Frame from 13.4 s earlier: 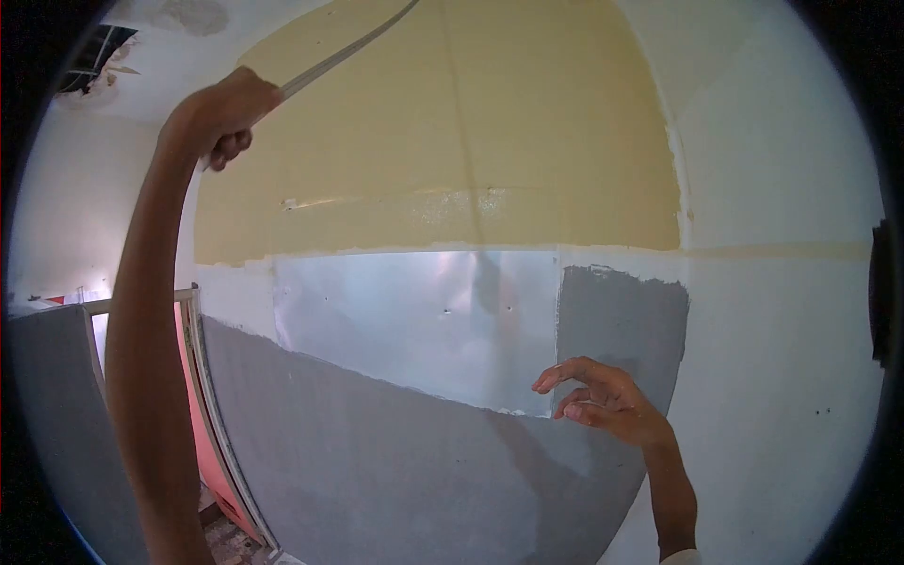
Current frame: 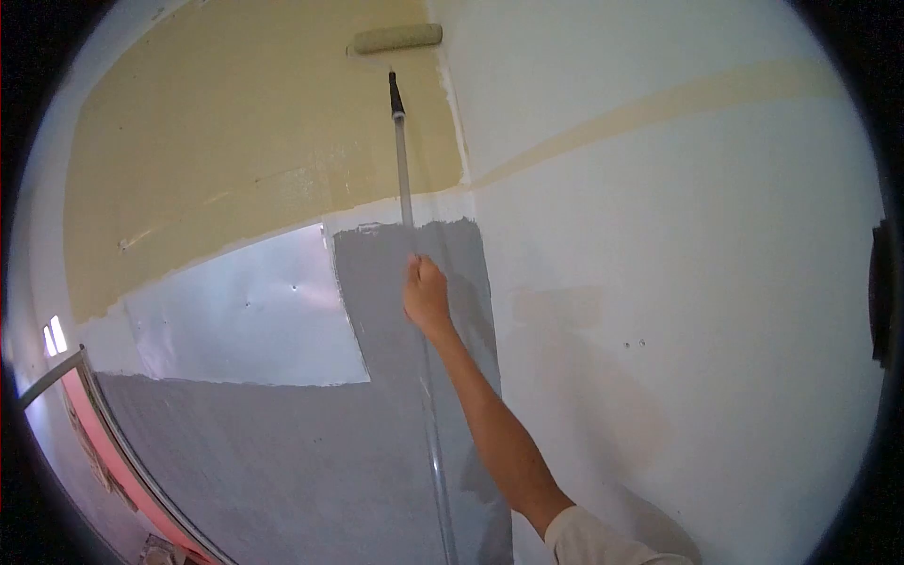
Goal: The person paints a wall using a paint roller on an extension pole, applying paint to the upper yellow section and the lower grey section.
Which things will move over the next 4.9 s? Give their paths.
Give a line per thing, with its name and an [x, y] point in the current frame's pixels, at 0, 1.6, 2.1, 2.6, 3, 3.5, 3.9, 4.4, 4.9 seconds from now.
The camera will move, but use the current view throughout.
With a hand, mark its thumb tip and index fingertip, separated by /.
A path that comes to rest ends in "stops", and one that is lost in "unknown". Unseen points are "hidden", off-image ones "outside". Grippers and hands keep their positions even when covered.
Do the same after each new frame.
paint roller on grey extension pole: hidden hidden [409, 234] [364, 156] [307, 57] [353, 82] [342, 4] [381, 20] outside

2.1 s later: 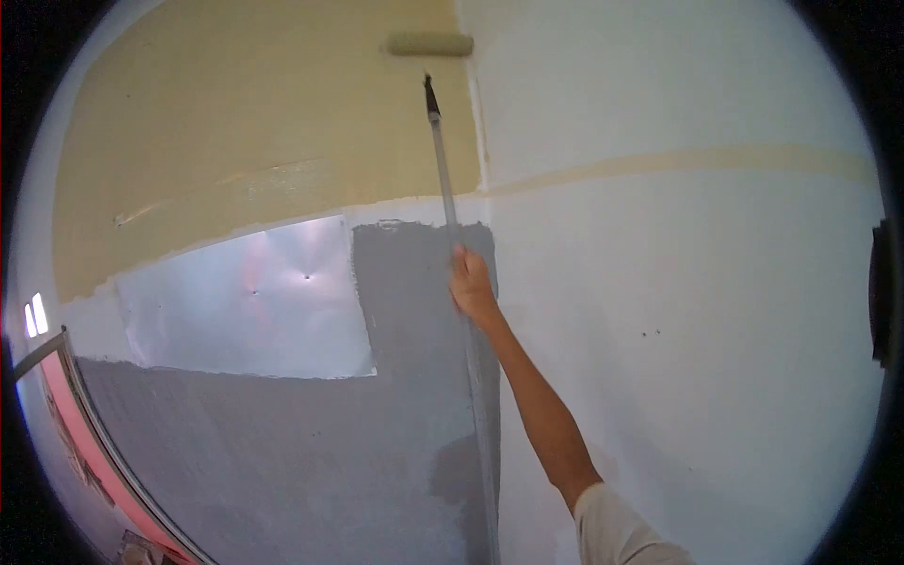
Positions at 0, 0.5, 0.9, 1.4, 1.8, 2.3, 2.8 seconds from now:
paint roller on grey extension pole: [455, 233] [445, 158] [431, 58] [513, 105] [509, 33] [515, 51] outside

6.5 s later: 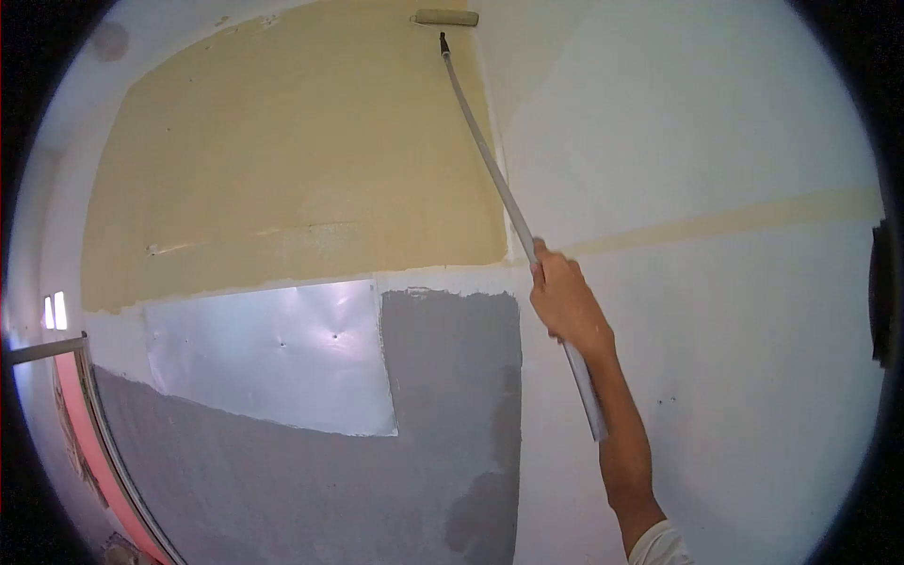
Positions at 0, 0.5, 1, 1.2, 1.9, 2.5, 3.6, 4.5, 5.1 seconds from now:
paint roller on grey extension pole: hidden hidden hidden [501, 417] [470, 481] [475, 451] [519, 99] [570, 141] [550, 104]

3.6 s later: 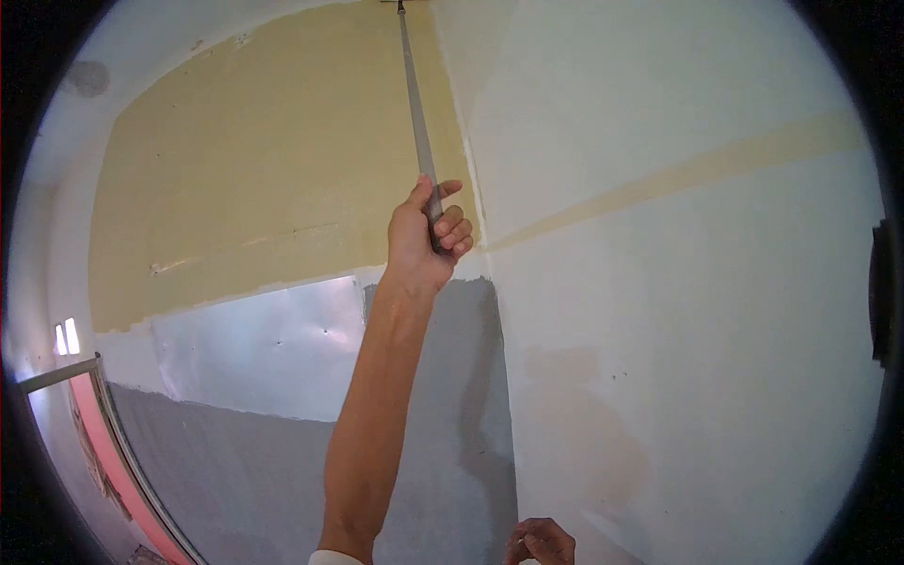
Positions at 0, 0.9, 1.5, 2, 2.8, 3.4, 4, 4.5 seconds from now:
paint roller on grey extension pole: [415, 102] [442, 134] [410, 108] [429, 198] [457, 212] [459, 99] [449, 63] [470, 122]
left hand: [422, 180]/[456, 193] [443, 277]/[460, 322] [382, 213]/[407, 239] [432, 395]/[462, 414] [469, 437]/[489, 462] [450, 188]/[463, 217] [440, 134]/[445, 153] [468, 216]/[477, 249]
right hand: [533, 529]/[519, 531] [560, 529]/[545, 532] [538, 536]/[525, 539] [552, 529]/[537, 539] [540, 531]/[525, 535] [555, 533]/[538, 540] [578, 533]/[560, 539] [569, 534]/[554, 541]

